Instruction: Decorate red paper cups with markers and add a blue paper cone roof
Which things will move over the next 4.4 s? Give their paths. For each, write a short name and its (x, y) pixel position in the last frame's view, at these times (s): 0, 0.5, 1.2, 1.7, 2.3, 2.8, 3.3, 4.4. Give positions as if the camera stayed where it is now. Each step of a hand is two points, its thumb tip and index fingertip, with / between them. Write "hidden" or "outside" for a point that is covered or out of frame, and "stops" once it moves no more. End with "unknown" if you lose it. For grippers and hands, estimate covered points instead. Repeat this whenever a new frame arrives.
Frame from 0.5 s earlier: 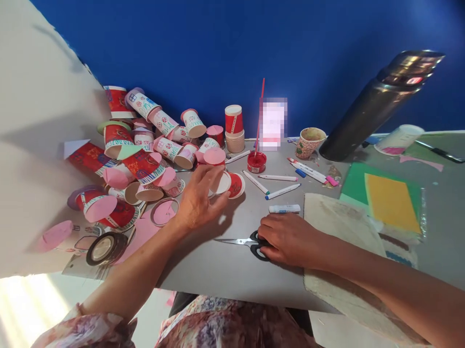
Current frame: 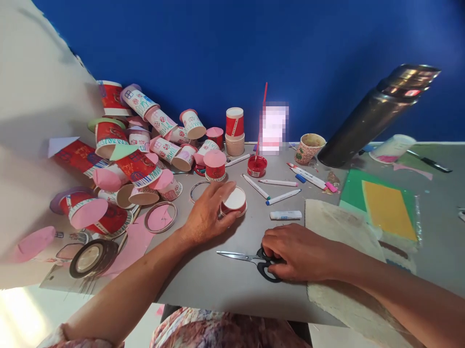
red paper cup: (234, 204) (232, 229) (235, 209) (237, 209) (236, 209) (231, 213) (227, 213) (222, 200)
black-handled scissors: (254, 258) (255, 262) (271, 208) (265, 205) (266, 208) stops
left hand: (235, 210)/(237, 185) (233, 222)/(239, 202) (235, 217)/(241, 191) (245, 222)/(233, 182) (225, 204)/(235, 191) (223, 206)/(235, 196) (217, 213)/(230, 196) (216, 193)/(231, 189)
right hand: (274, 266)/(274, 262) (275, 267)/(276, 264) (280, 217)/(287, 220) (269, 207)/(276, 212) (277, 199)/(276, 205) (285, 189)/(284, 192) (286, 185)/(285, 192) (285, 183)/(284, 186)

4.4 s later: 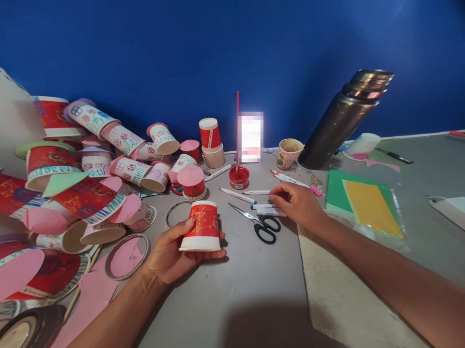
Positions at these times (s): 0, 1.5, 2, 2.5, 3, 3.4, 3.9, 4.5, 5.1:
red paper cup: (202, 227) (209, 225) (206, 225) (199, 228) (203, 230) (205, 235) (210, 237) stops
white marker with blue end: (267, 205) (293, 177) (257, 209) (261, 205) (260, 204) (261, 206) (255, 228) (253, 240) (251, 233)
left hand: (194, 221)/(213, 212) (203, 224)/(212, 210) (196, 213)/(215, 214) (189, 217)/(211, 209) (191, 218)/(212, 213) (196, 223)/(212, 214) (203, 223)/(219, 219) stops
right hand: (272, 195)/(271, 197) (290, 170)/(284, 177) (239, 207)/(242, 213) (246, 205)/(247, 210) (243, 206)/(246, 211) (244, 206)/(247, 212) (237, 230)/(234, 233) (235, 248)/(234, 253) (234, 239)/(233, 244)

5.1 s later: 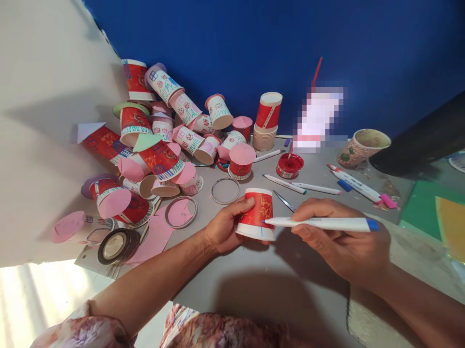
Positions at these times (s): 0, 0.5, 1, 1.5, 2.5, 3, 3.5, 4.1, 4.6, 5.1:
white marker with blue end: (322, 223) (322, 224) (328, 224) (318, 240) (323, 248) (326, 247) (327, 246) (330, 247) (330, 250) (335, 242)
left hand: (255, 199)/(267, 202) (255, 201)/(265, 202) (255, 202)/(264, 200) (258, 203)/(266, 201) (253, 202)/(262, 197) (252, 200)/(263, 199) (252, 201)/(262, 198) stops
right hand: (292, 223)/(292, 228) (292, 223)/(292, 225) (295, 222)/(294, 225) (291, 232)/(287, 235) (288, 239)/(287, 245) (291, 234)/(289, 238) (294, 231)/(292, 235) (296, 234)/(295, 236) (294, 234)/(293, 238) (300, 229)/(299, 235)

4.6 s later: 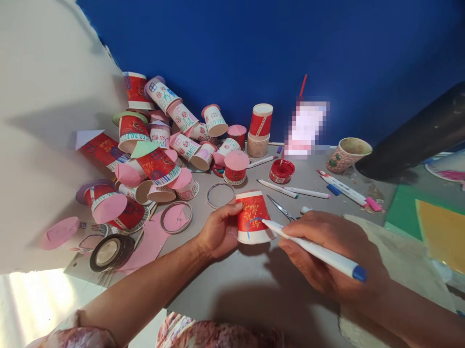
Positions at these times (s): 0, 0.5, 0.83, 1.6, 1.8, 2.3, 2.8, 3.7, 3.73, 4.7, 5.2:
white marker with blue end: (315, 248) (319, 241) (323, 236) (322, 235) (323, 239) (322, 233) (319, 235) (316, 238) (316, 239) (317, 246) (325, 231)
left hand: (244, 206)/(255, 197) (242, 205)/(255, 200) (242, 206)/(254, 201) (243, 205)/(254, 201) (242, 205)/(254, 200) (243, 206)/(255, 201) (251, 212)/(259, 204) (255, 213)/(260, 205) (255, 213)/(260, 205) (252, 209)/(257, 205) (248, 209)/(257, 203)
right hand: (283, 235)/(283, 239) (289, 230)/(287, 235) (293, 230)/(289, 233) (293, 228)/(290, 234) (294, 232)/(293, 244) (294, 226)/(291, 236) (288, 228)/(286, 231) (287, 232)/(286, 234) (287, 233)/(285, 235) (289, 238)/(287, 247) (295, 224)/(293, 232)

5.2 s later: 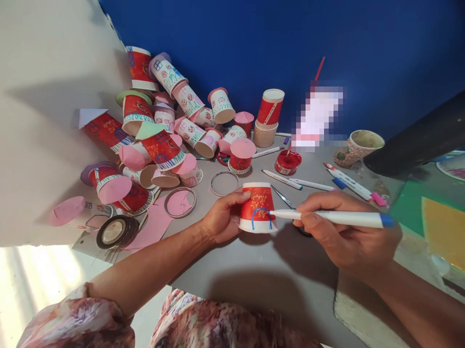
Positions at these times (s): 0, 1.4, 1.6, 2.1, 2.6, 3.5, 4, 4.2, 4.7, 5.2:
red paper cup: (257, 207) (256, 211) (256, 211) (255, 210) (255, 210) (255, 212) (257, 206) (257, 207) (249, 207) (242, 200)
white marker with blue end: (331, 217) (317, 232) (314, 233) (323, 220) (320, 229) (317, 229) (329, 203) (326, 191) (322, 189) (307, 195)
left hand: (252, 195)/(261, 191) (258, 198)/(263, 194) (259, 200)/(264, 195) (255, 197)/(261, 194) (255, 197)/(260, 193) (257, 199)/(264, 194) (252, 192)/(262, 190) (248, 187)/(266, 193) (247, 193)/(255, 191) (241, 185)/(248, 183)
right hand: (300, 211)/(297, 218) (290, 227)/(285, 231) (289, 229)/(286, 235) (295, 218)/(292, 223) (292, 223)/(289, 229) (291, 224)/(289, 231) (311, 197)/(299, 201) (314, 184)/(302, 189) (316, 181)/(299, 187) (292, 191)/(282, 192)

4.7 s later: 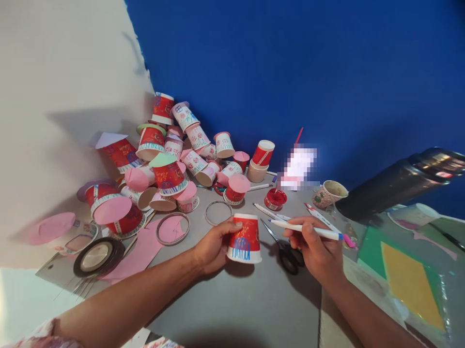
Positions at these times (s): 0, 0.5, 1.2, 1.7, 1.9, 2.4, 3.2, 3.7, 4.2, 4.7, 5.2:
red paper cup: (245, 239) (240, 231) (242, 226) (244, 232) (244, 234) (244, 237) (249, 242) stops
white marker with blue end: (307, 229) (295, 232) (295, 232) (305, 232) (305, 233) (307, 248) (307, 249) (306, 252) (306, 252) (304, 252) (303, 255)
left hand: (244, 226)/(251, 224) (240, 218)/(245, 215) (235, 210)/(247, 214) (241, 217)/(248, 216) (243, 220)/(251, 215) (246, 223)/(253, 217) (251, 230)/(257, 221) (254, 233)/(256, 222) stops
right hand: (302, 222)/(288, 224) (283, 228)/(274, 228) (281, 227)/(278, 225) (288, 228)/(284, 229) (290, 227)/(287, 230) (286, 245)/(282, 238) (283, 244)/(280, 238) (282, 249)/(278, 242) (280, 248)/(276, 241) (280, 248)/(276, 243) (279, 249)/(275, 247)

